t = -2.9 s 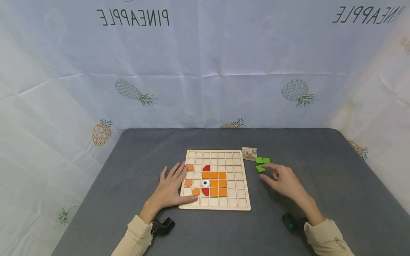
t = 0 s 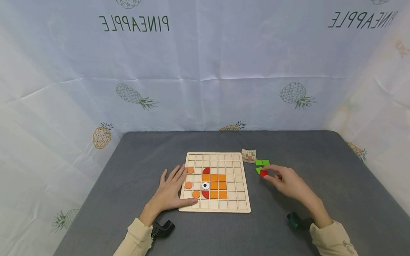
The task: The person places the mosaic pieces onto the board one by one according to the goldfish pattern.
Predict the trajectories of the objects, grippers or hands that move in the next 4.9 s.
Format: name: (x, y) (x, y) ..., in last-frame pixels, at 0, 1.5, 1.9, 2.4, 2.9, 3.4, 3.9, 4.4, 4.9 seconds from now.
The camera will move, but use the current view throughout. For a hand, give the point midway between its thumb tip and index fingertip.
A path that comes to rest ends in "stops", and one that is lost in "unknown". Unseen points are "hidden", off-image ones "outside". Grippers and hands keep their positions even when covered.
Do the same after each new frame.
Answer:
red quarter-circle tile: (264, 174) (232, 193) stops
right hand: (265, 177) (230, 197) (230, 197) (229, 197) (230, 198) (229, 198) (238, 190) (258, 174) (261, 174)

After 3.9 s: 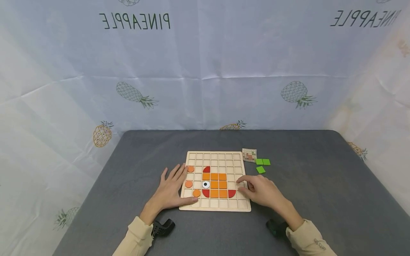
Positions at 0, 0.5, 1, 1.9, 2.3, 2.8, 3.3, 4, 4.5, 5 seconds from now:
green square tile: (261, 170) (261, 170) (262, 172) (260, 171) (250, 167) (238, 166) (231, 169) stops
right hand: (238, 189) (259, 173) (261, 174) (261, 172) (250, 167) (237, 168) (230, 171) (229, 172) (242, 164) (255, 162)

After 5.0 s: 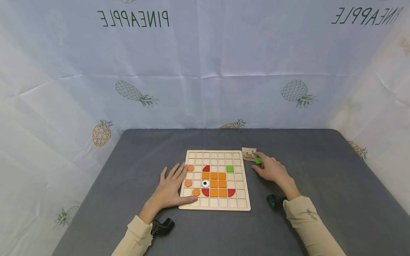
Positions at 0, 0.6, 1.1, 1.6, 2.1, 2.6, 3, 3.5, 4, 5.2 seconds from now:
green square tile: (259, 161) (259, 161) (260, 162) (259, 161) (254, 158) (239, 158) (230, 161) stops
right hand: (255, 161) (257, 162) (259, 163) (259, 162) (253, 159) (237, 159) (228, 162) (228, 163) (229, 162) (265, 160)

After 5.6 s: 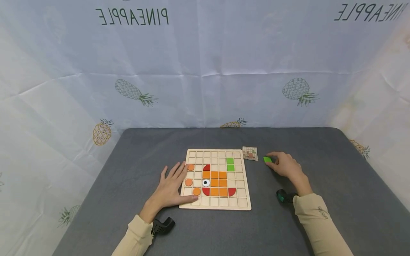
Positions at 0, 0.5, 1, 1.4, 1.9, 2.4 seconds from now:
green square tile: (267, 160) (267, 159) (258, 158) (251, 160) (241, 164) hidden
right hand: (269, 161) (268, 161) (259, 160) (250, 161) (240, 167) unknown

